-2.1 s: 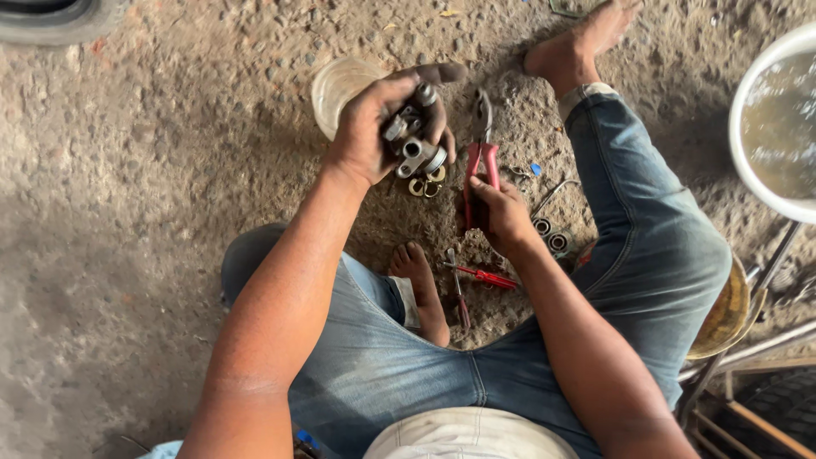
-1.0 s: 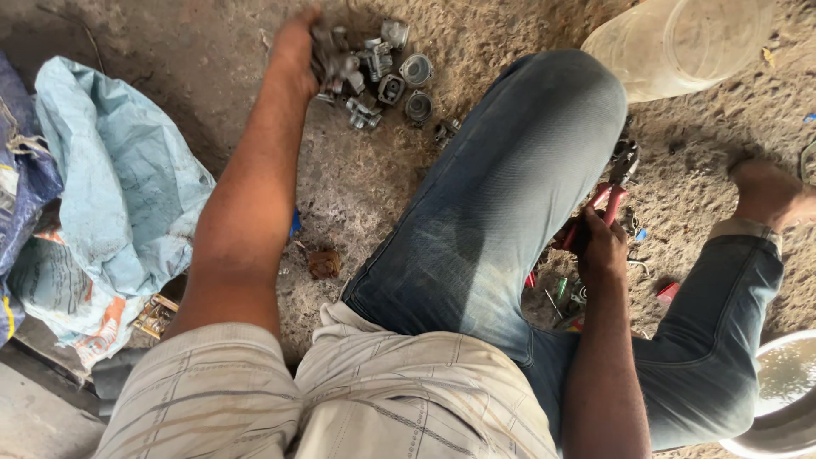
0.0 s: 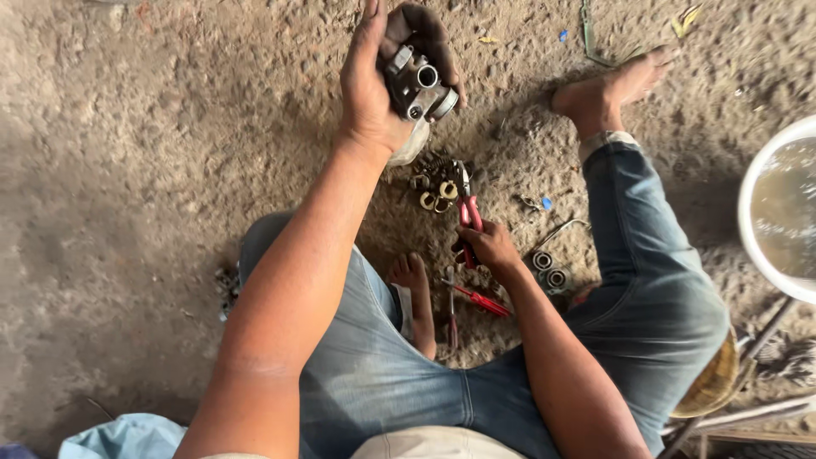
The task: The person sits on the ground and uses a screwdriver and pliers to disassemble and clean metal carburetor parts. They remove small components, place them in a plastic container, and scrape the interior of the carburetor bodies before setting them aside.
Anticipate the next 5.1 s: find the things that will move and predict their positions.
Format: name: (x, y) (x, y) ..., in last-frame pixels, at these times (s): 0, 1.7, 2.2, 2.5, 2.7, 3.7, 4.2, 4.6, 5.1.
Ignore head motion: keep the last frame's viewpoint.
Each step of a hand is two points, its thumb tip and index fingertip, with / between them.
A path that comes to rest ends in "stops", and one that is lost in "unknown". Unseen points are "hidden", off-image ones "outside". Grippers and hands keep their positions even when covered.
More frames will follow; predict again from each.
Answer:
grey metal carburetor body with round ports: (418, 85) hidden hidden hidden hidden (361, 36) (377, 41) (376, 41) (362, 37)
red-handled pliers: (468, 210) (498, 218) stops
green-handled screwdriver: hidden (495, 256) (495, 256) (495, 256) (489, 240) (443, 106) (388, 104) (389, 100) (375, 86)
red-handled screwdriver: (481, 300) (481, 300) (469, 286) (454, 250) (454, 281) stops
right hand: (462, 226)/(461, 233) (469, 258)/(476, 249) (456, 265)/(464, 262) (457, 238)/(464, 235) (514, 207)/(528, 207) (470, 117)/(493, 91) (416, 100)/(449, 96) (411, 96)/(444, 94) (411, 83)/(428, 111)

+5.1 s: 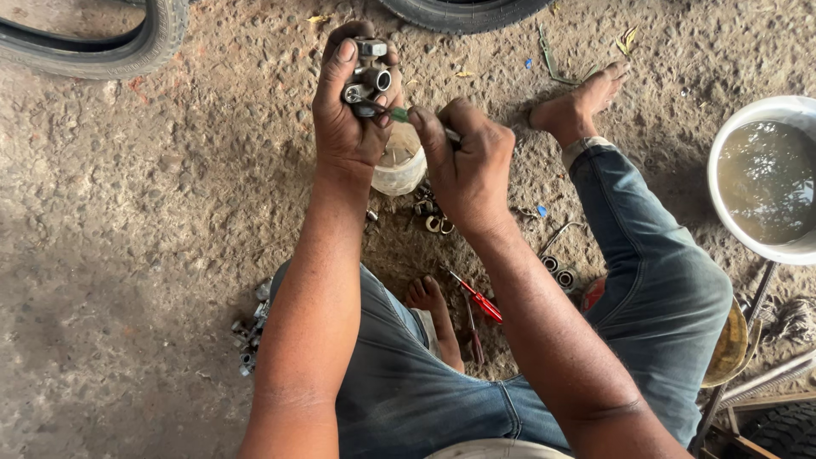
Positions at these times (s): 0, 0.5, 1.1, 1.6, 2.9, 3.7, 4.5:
grey metal carburetor body with round ports: (367, 79) (375, 80) (380, 80) (383, 83) (372, 83) (372, 83) (397, 92)
green-handled screwdriver: (405, 116) (420, 112) (436, 112) (437, 118) (442, 114) (436, 114) (447, 133)
left hand: (348, 49)/(368, 31) (355, 48)/(372, 32) (361, 48)/(375, 32) (366, 49)/(376, 36) (334, 43)/(375, 43) (329, 42)/(374, 43) (384, 73)/(402, 61)
right hand: (421, 113)/(440, 137) (429, 117)/(435, 111) (429, 114)/(437, 100) (435, 118)/(435, 98) (433, 126)/(439, 104) (442, 123)/(442, 102) (441, 143)/(441, 129)

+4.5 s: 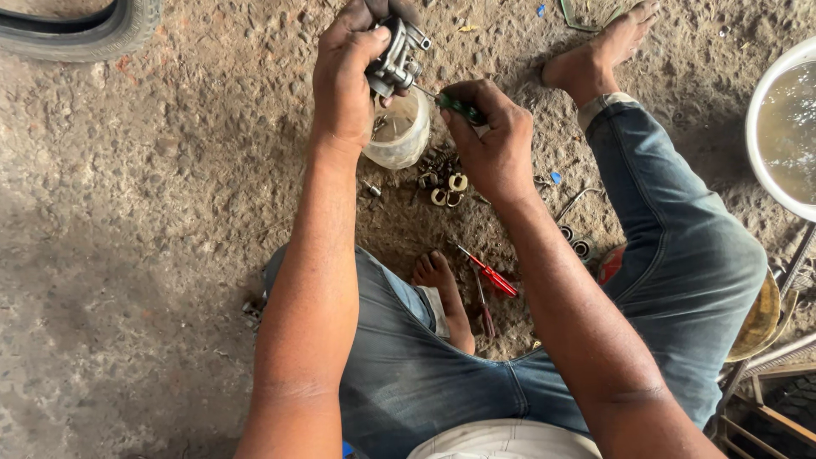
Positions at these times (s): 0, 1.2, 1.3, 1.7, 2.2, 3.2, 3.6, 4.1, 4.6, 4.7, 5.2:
grey metal carburetor body with round ports: (395, 57) (390, 51) (388, 50) (380, 44) (381, 50) (374, 59) (392, 67) (389, 73) (329, 74) (338, 67) (352, 64)
green-handled screwdriver: (450, 103) (453, 91) (453, 87) (442, 84) (440, 84) (434, 85) hidden hidden hidden hidden (432, 118)
left hand: (379, 36)/(399, 19) (360, 2)/(394, 20) (355, 3)/(391, 24) (339, 6)/(384, 29) (344, 8)/(385, 34) (350, 7)/(376, 43) (367, 15)/(388, 49) (367, 21)/(385, 56) (298, 12)/(333, 39) (305, 11)/(340, 42) (311, 9)/(354, 43)
right hand: (448, 112)/(448, 96) (443, 87)/(449, 77) (442, 82)/(445, 77) (426, 82)/(427, 75) (424, 79)/(420, 70) (423, 86)/(423, 68) (420, 83)/(431, 65) (421, 81)/(420, 71) (481, 74)/(483, 73) (467, 85)/(469, 72) (431, 123)/(424, 88)

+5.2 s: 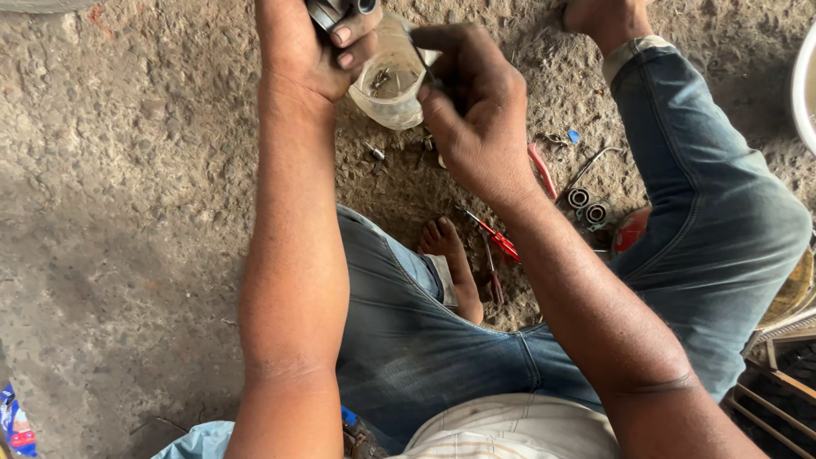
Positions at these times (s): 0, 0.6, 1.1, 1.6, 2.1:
grey metal carburetor body with round ports: (337, 11) (338, 12) (340, 20) (346, 24) (355, 30)
green-handled screwdriver: (428, 74) hidden hidden (415, 51) hidden
left hand: outside outside outside/(335, 7) outside outside/(365, 9)
right hand: (427, 81)/(417, 38) (389, 37)/(382, 20) (394, 25)/(388, 29) (397, 42)/(403, 32) (412, 24)/(411, 47)

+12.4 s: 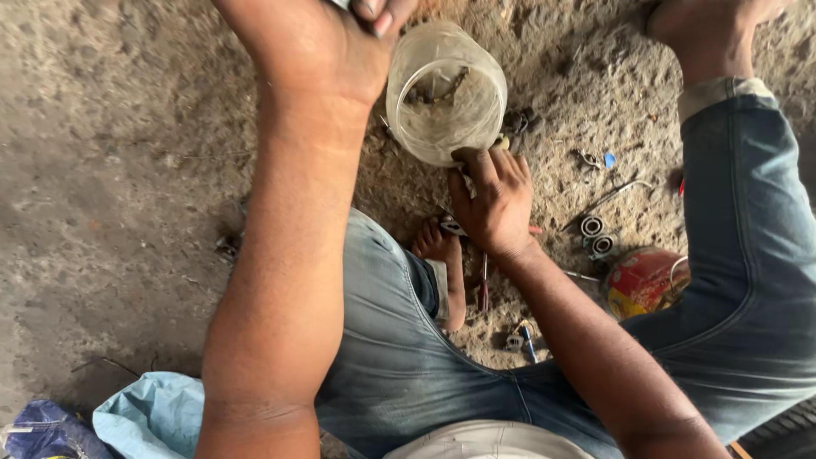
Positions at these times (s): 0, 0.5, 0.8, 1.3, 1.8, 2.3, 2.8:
grey metal carburetor body with round ports: (344, 4) outside outside outside (330, 6) (324, 1) outside
red-handled pliers: (462, 228) (462, 228) (462, 228) (462, 228) (462, 228) (478, 247) (476, 242)
clear plastic container: (446, 94) (446, 93) (453, 101) (439, 106) (439, 121) stops
right hand: (455, 168)/(460, 151) (451, 172)/(458, 155) (457, 163)/(463, 150) (463, 176)/(475, 137) (486, 279)/(490, 258) (482, 251)/(490, 236) (481, 249)/(488, 236)

